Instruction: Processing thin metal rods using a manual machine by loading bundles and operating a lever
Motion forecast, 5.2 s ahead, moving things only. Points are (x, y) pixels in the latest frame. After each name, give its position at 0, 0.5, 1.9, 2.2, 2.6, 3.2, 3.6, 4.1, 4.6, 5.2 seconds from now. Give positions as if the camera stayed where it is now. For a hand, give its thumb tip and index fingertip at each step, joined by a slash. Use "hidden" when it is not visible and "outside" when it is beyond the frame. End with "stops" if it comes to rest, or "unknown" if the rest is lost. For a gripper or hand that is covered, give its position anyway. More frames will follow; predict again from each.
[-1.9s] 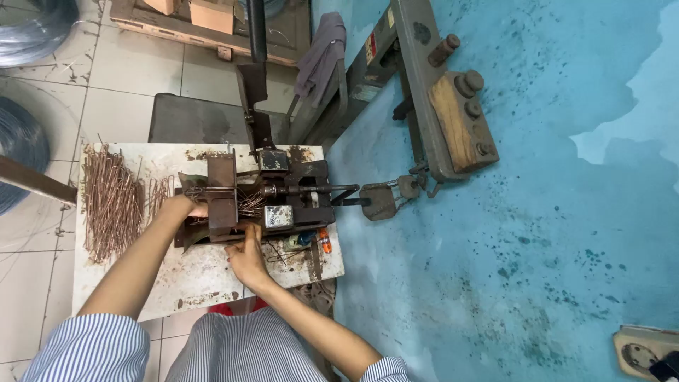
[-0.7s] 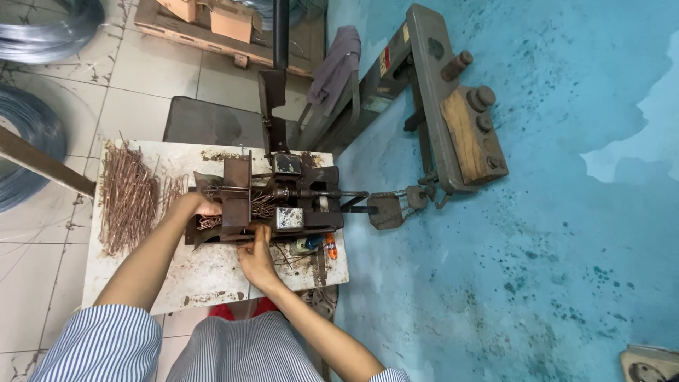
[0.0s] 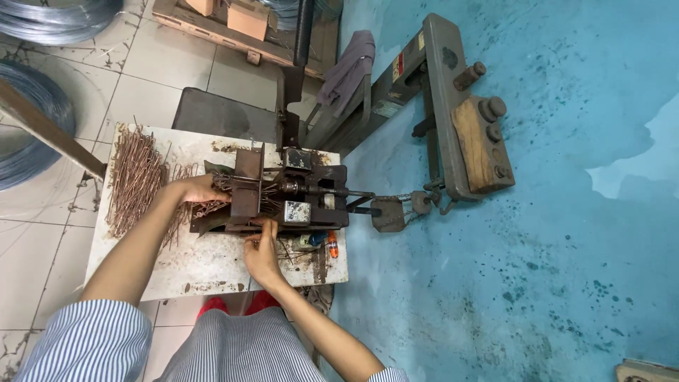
bunch of bent copper wires: (225, 193) (208, 199) (224, 265) (231, 253) (225, 251) (225, 251) (225, 251) (225, 251) (225, 251) (231, 245)
small bunch of bent copper wires: hidden hidden (209, 210) (209, 210) (209, 210) (215, 204) (211, 209) (181, 203) (209, 252) hidden
left hand: (233, 199)/(218, 183) (205, 207)/(199, 194) (217, 283)/(215, 270) (229, 271)/(217, 245) (183, 234)/(172, 220) (208, 203)/(198, 207) (205, 221)/(195, 217) (169, 209)/(166, 208) (208, 258)/(203, 250) (229, 254)/(219, 238)
right hand: (253, 249)/(256, 226) (251, 247)/(254, 224) (235, 270)/(233, 266) (233, 273)/(236, 268) (228, 273)/(232, 268) (229, 274)/(229, 267) (232, 273)/(229, 267) (233, 274)/(230, 269) (230, 267)/(224, 261) (245, 260)/(255, 244)

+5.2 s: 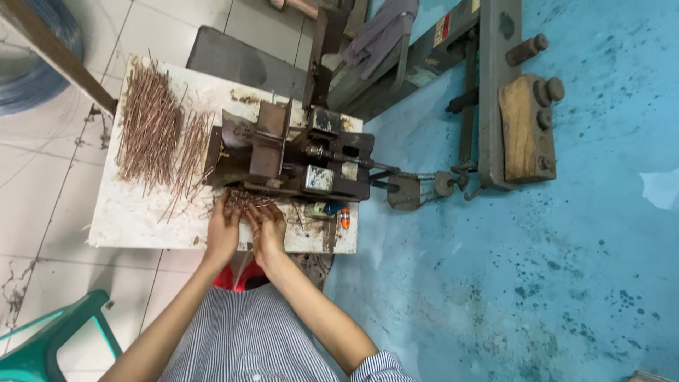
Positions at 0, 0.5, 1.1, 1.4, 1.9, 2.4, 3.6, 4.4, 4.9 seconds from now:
left hand: (242, 211)/(233, 194) (210, 205)/(183, 183) (203, 193)/(193, 183) (188, 175)/(177, 173) (254, 209)/(250, 208) (235, 163)/(233, 159) (206, 189)/(206, 186) (239, 199)/(237, 195) (184, 175)/(186, 176)
right hand: (258, 219)/(268, 203) (250, 218)/(260, 202) (251, 221)/(253, 208) (260, 216)/(261, 207) (266, 218)/(270, 209) (260, 212)/(263, 204) (252, 198)/(249, 192) (287, 212)/(282, 210) (207, 199)/(203, 194)

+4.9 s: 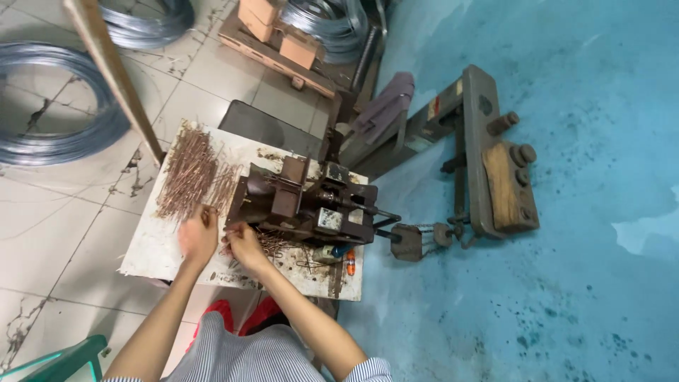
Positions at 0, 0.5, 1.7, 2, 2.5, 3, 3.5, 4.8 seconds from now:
few straight copper rods: hidden (192, 188) (305, 185) (315, 182) (317, 182) (313, 181) (301, 182) (301, 184)
left hand: (214, 211)/(215, 213) (205, 192)/(196, 186) (287, 177)/(284, 175) (299, 173)/(296, 173) (303, 173)/(299, 173) (287, 182)/(289, 177) (273, 174)/(272, 168) (290, 206)/(299, 185)
right hand: (230, 234)/(227, 229) (225, 214)/(223, 212) (323, 198)/(326, 191) (334, 193)/(339, 180) (337, 186)/(336, 182) (345, 188)/(343, 183) (330, 193)/(328, 190) (285, 247)/(295, 220)

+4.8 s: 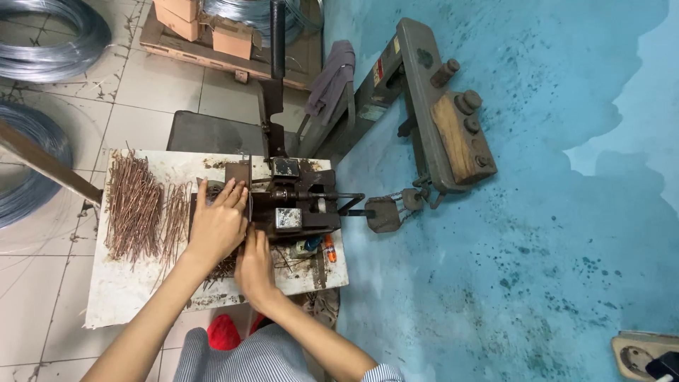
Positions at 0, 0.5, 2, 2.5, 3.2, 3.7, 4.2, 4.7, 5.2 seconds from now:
few straight copper rods: (246, 194) (255, 186) (260, 174) (257, 173) (259, 175) (255, 175) (256, 175) (252, 192) (252, 192)
black-handled clamp lever: (276, 83) (276, 83) (276, 83) (276, 83) (276, 83) (276, 83) (276, 83) (276, 83) (284, 111)
metal crank handle: (351, 212) (351, 212) (343, 202) (347, 155) (342, 170) (357, 137) (342, 199) (355, 214) (354, 213)
left hand: (241, 220)/(245, 196) (263, 223)/(246, 189) (255, 229)/(244, 185) (254, 228)/(246, 186) (254, 228)/(246, 186) (248, 227)/(248, 189) (253, 227)/(247, 187) (270, 136)/(244, 108) (300, 116)/(271, 102)
right hand: (245, 265)/(250, 233) (261, 254)/(261, 239) (340, 186)/(345, 204) (345, 189)/(343, 175) (345, 190)/(338, 194) (350, 184)/(347, 170) (339, 183)/(341, 198) (338, 179)/(338, 184) (338, 179)/(337, 184)

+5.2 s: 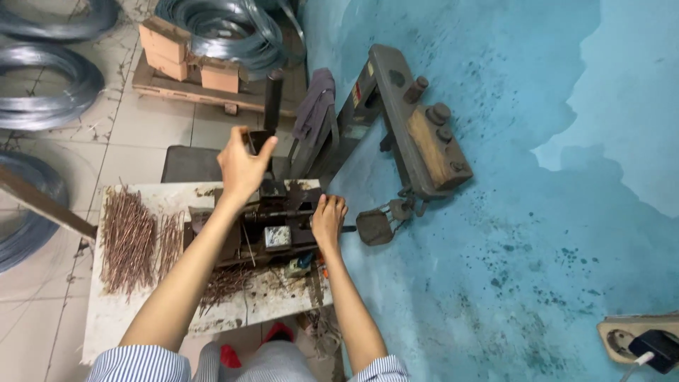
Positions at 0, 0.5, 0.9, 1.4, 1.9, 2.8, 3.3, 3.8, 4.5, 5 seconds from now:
black-handled clamp lever: (265, 136) (281, 217) (280, 235) (279, 238) (278, 234) (280, 230) (281, 229) stops
metal crank handle: (344, 228) (342, 229) (343, 226) (336, 220) (340, 271) (334, 208) (355, 272) (347, 152) (348, 272) (350, 153)
left hand: (279, 140)/(252, 129) (313, 256)/(308, 258) (303, 333)/(308, 291) (324, 298)/(317, 284) (323, 294)/(318, 281) (324, 285)/(319, 278) (324, 284)/(318, 278) (328, 283)/(324, 251) (322, 283)/(319, 260) (322, 287)/(320, 275)
right hand: (324, 196)/(324, 201) (325, 197)/(326, 200) (338, 202)/(331, 206) (338, 219)/(334, 209) (345, 279)/(345, 276) (342, 216)/(335, 191) (374, 265)/(371, 266) (348, 165)/(363, 139) (357, 279)/(359, 278) (363, 159)/(364, 143)

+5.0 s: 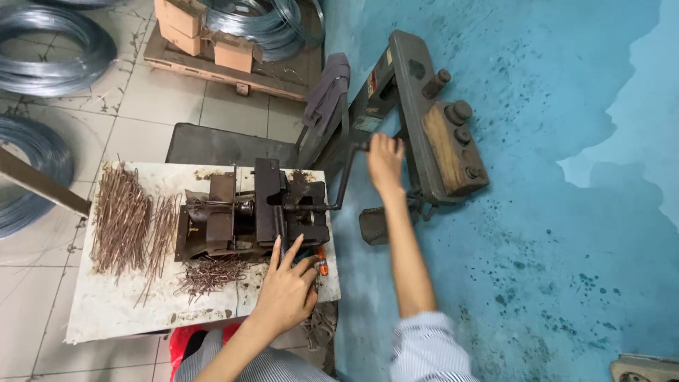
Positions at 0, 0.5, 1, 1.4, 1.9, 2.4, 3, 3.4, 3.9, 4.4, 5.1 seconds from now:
metal crank handle: (358, 146) (335, 212) (349, 274) (372, 179) (343, 155) (332, 233) (376, 201) (341, 149) (332, 199) (331, 250) (356, 272)
left hand: (313, 289)/(313, 275) (312, 289)/(311, 273) (310, 288)/(321, 247) (305, 308)/(316, 289) (313, 296)/(320, 279) (308, 288)/(314, 279) (315, 284)/(311, 287) (312, 284)/(314, 283) (312, 284)/(320, 277) (311, 283)/(319, 274) (310, 295)/(316, 278)
right hand: (371, 153)/(374, 137) (340, 215)/(330, 201) (366, 270)/(360, 269) (390, 173)/(391, 173) (362, 173)/(350, 140) (334, 243)/(332, 232) (399, 200)/(395, 198) (348, 153)/(351, 142) (333, 191)/(331, 188) (346, 255)/(340, 252) (372, 265)/(367, 266)

